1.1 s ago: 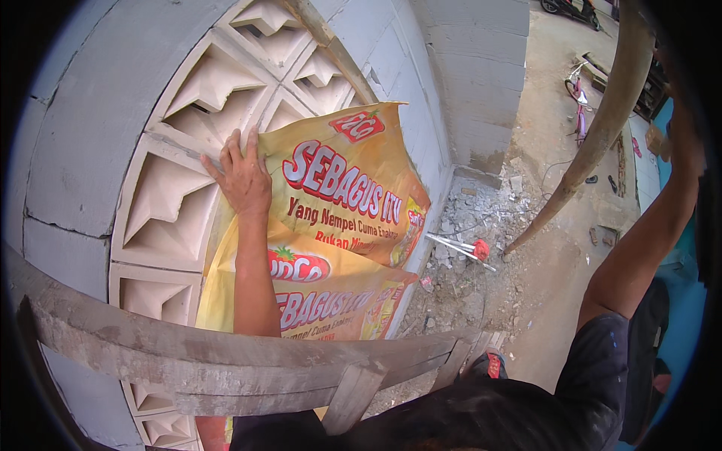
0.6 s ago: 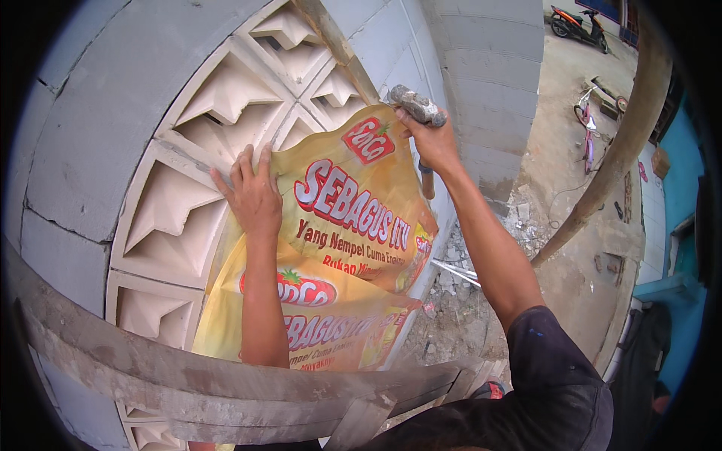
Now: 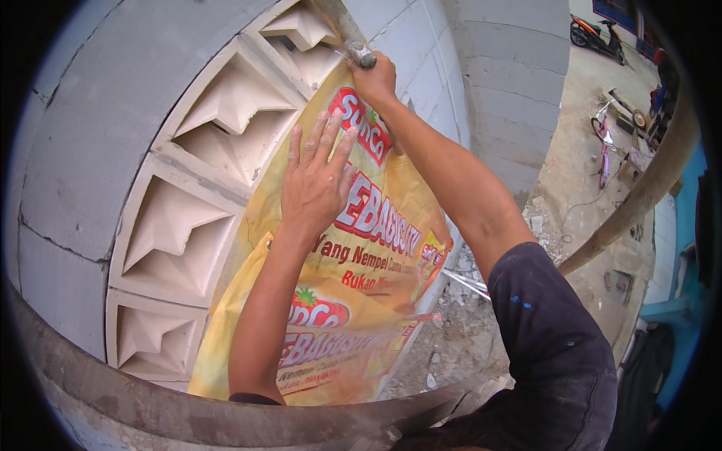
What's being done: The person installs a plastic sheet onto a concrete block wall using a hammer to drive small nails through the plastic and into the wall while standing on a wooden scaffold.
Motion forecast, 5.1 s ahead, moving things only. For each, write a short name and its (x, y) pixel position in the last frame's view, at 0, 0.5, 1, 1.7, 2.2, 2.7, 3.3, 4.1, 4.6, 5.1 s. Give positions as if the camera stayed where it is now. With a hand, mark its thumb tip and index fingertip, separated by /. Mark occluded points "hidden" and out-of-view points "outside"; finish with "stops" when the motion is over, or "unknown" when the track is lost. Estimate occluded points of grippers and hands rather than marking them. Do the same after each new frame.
yellow printed plastic banner: (344, 265) (343, 270) (346, 264) (344, 262) (337, 262) (334, 265) (327, 263) (345, 258) (351, 261) (353, 263)
wooden-handled hammer with blue tape: (368, 85) (379, 102) (408, 114) (385, 113) (383, 110) (369, 94) (366, 90) (386, 115) (357, 107) (386, 113)
left hand: (342, 163)/(330, 121) (353, 149)/(335, 104) (351, 155)/(338, 104) (346, 157)/(334, 107) (345, 157)/(332, 111) (294, 158)/(289, 130) unknown
right hand: (349, 58)/(360, 60) (360, 64)/(369, 61) (382, 74)/(387, 76) (373, 66)/(375, 71) (367, 63)/(372, 66) (358, 60)/(365, 61) (363, 64)/(367, 60) (364, 65)/(370, 66) (359, 54)/(360, 57) (369, 61)/(373, 65)

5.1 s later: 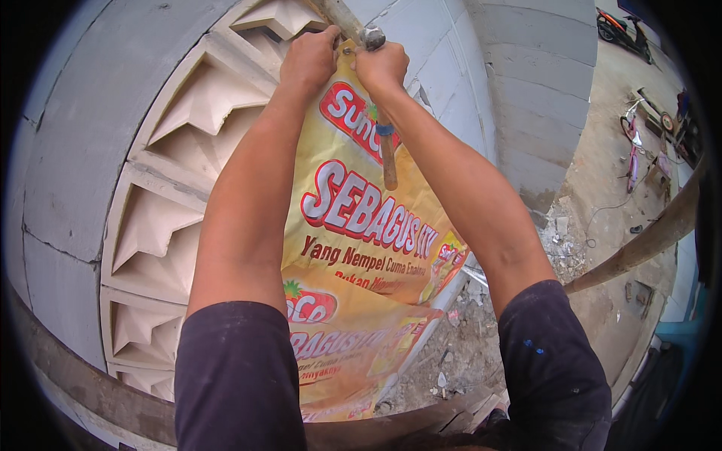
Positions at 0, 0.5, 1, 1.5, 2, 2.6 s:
wooden-handled hammer with blue tape: (381, 107) (368, 108) (373, 109) (434, 209) (395, 117) (386, 117)
left hand: (336, 51)/(331, 39) (338, 48)/(335, 35) (339, 49)/(345, 45) (342, 45)/(340, 40) stops
right hand: (358, 52)/(364, 56) (358, 49)/(358, 53) (350, 49)/(361, 58) (440, 142)/(434, 159) (392, 74)/(390, 89) (379, 65)/(377, 83)

